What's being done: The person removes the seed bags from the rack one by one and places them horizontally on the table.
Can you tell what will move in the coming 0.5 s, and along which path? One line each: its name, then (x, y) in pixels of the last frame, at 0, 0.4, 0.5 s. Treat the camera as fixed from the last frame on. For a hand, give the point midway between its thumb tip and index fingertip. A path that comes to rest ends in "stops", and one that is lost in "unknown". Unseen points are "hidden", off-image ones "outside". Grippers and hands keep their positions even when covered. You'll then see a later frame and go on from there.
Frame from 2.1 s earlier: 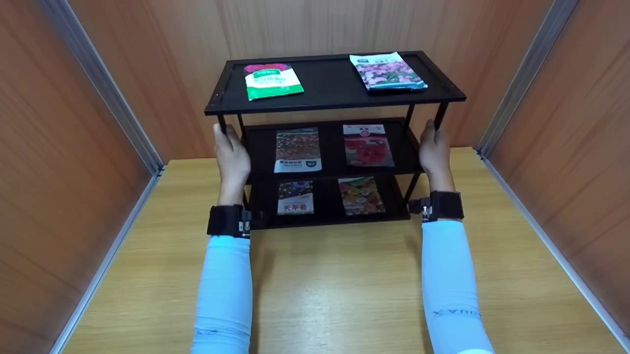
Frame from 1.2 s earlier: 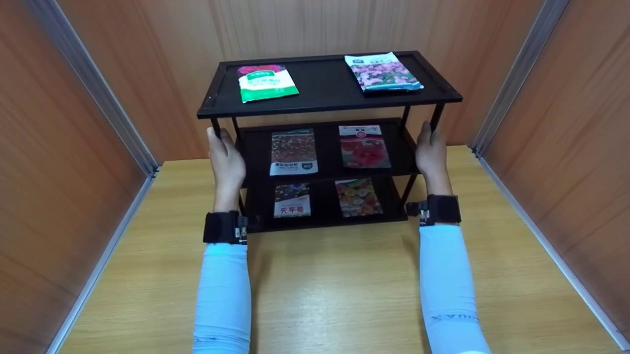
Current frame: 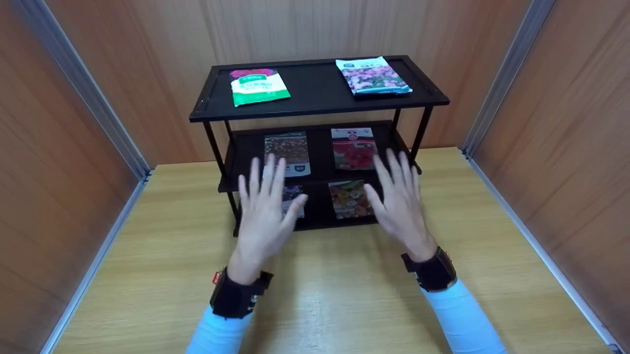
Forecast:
left hand: (289, 175) (321, 137) (325, 122)
right hand: (369, 169) (367, 122) (370, 102)

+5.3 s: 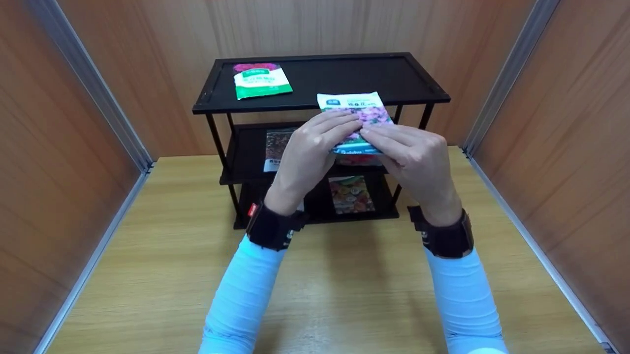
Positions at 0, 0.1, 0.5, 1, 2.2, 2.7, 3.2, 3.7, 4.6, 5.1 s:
pink-flower seed bag with blue edge: (357, 122) (356, 126) (347, 144) (333, 166) (328, 177) (332, 180) (334, 179) (341, 175) (337, 182) (350, 195)
left hand: (351, 128) (348, 133) (340, 150) (324, 170) (319, 182) (323, 185) (322, 184) (296, 169) (317, 184) (331, 200)
right hand: (361, 137) (359, 142) (350, 160) (335, 184) (367, 149) (342, 170) (339, 172) (349, 167) (347, 174) (365, 181)

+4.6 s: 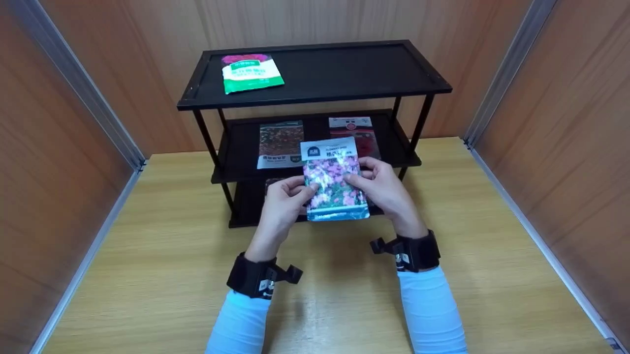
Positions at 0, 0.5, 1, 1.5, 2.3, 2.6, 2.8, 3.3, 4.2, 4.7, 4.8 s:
pink-flower seed bag with blue edge: (334, 179) (349, 193) (353, 203) (367, 222) (400, 230) (410, 234) (413, 238) stops
left hand: (312, 182) (327, 197) (333, 206) (351, 227) (377, 230) (387, 233) (389, 235) (393, 236) (393, 238) (387, 232) (381, 225)
right hand: (343, 170) (363, 176) (370, 189) (381, 206) (410, 213) (420, 219) (423, 222) (425, 227) (425, 229) (427, 217) (424, 210)

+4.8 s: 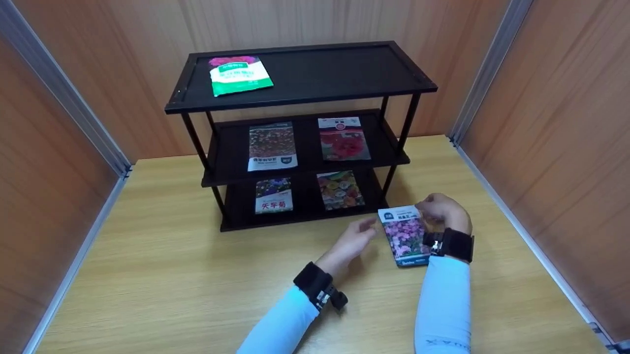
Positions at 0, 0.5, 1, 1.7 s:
left hand: (373, 223) (329, 202) (298, 204) unknown
right hand: (414, 207) (372, 200) (333, 201) unknown

